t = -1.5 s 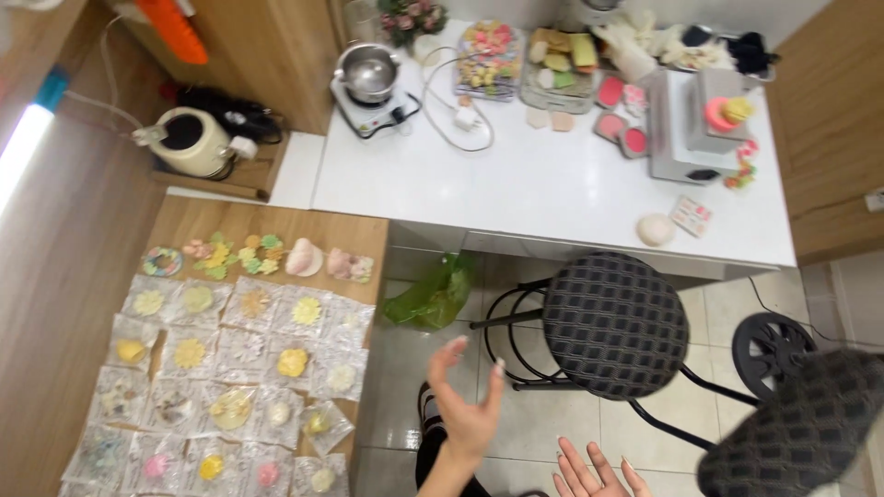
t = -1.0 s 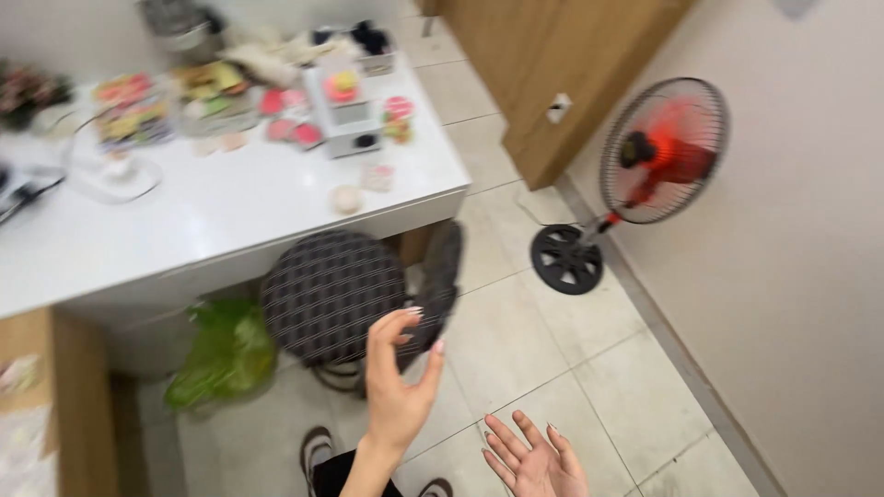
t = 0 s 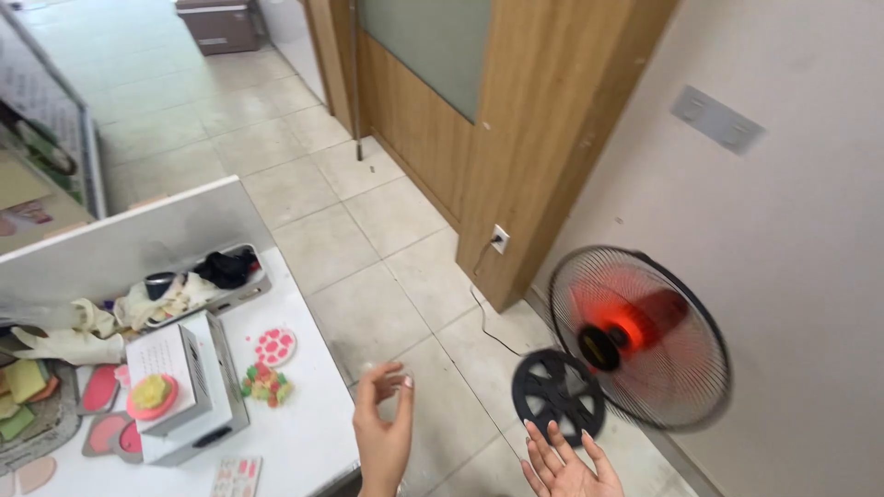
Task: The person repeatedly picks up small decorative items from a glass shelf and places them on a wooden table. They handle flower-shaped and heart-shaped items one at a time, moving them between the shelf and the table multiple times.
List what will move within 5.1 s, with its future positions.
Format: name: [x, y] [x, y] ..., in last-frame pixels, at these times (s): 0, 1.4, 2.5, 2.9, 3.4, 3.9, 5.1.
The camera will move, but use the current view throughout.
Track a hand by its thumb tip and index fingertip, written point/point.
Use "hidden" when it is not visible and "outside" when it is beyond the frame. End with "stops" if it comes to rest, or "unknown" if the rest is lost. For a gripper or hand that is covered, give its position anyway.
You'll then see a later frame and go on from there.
left hand: [402, 376]/[393, 363] [262, 42]/[259, 36] outside outside outside outside outside
right hand: [582, 433]/[550, 426] [339, 54]/[326, 56] outside outside outside outside outside

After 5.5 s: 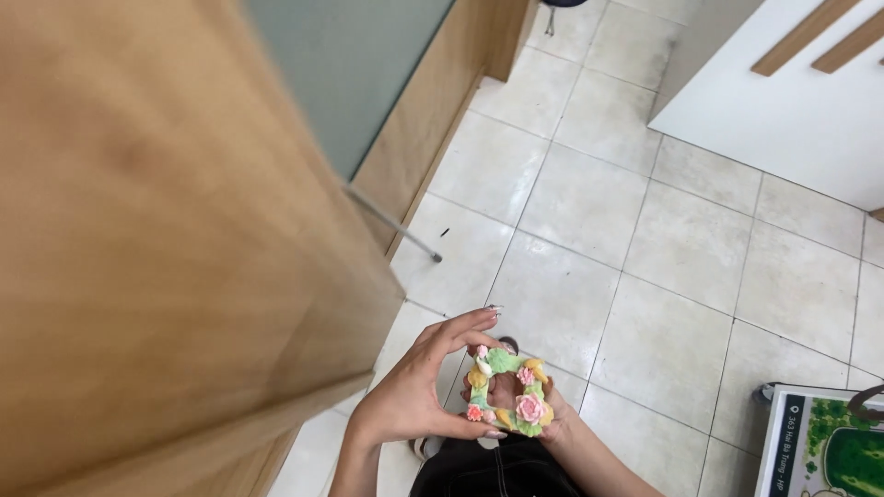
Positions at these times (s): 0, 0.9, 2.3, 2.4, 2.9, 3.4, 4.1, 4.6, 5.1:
square pastel floral frame ornament: [507, 391] [682, 74] outside outside outside outside outside outside outside
left hand: [487, 433]/[491, 312] [702, 64]/outside outside outside outside outside outside outside outside
right hand: [537, 370]/[479, 356] [715, 77]/[676, 72] outside outside outside outside outside outside outside

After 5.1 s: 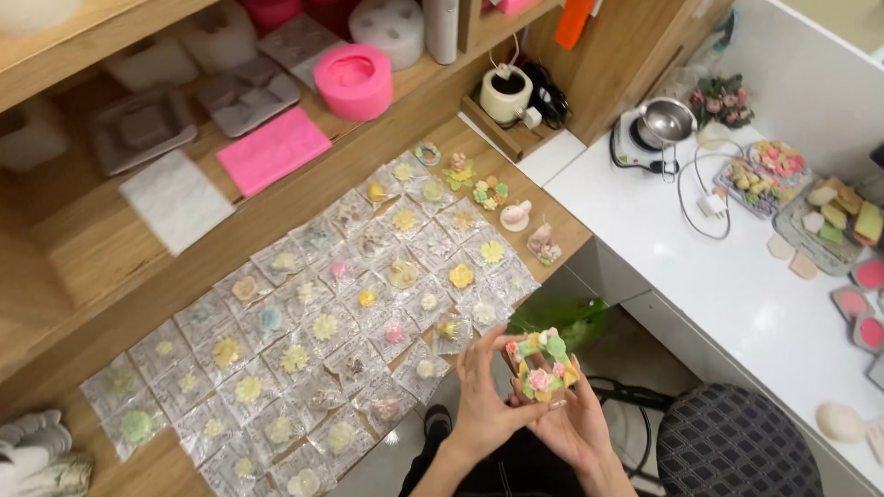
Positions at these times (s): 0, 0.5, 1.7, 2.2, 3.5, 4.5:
square pastel floral frame ornament: [541, 366] [560, 261] hidden hidden [453, 134] [453, 134]
left hand: [548, 405]/[498, 329] [589, 279]/[548, 214] [477, 149]/[459, 143] [471, 154]/[460, 147] [479, 337]/[455, 317] [445, 395]/[385, 359]
right hand: [575, 364]/[529, 354] [583, 252]/[546, 256] [642, 221]/[615, 231] [638, 245]/[612, 252] [569, 241]/[542, 254] [368, 334]/[327, 308]

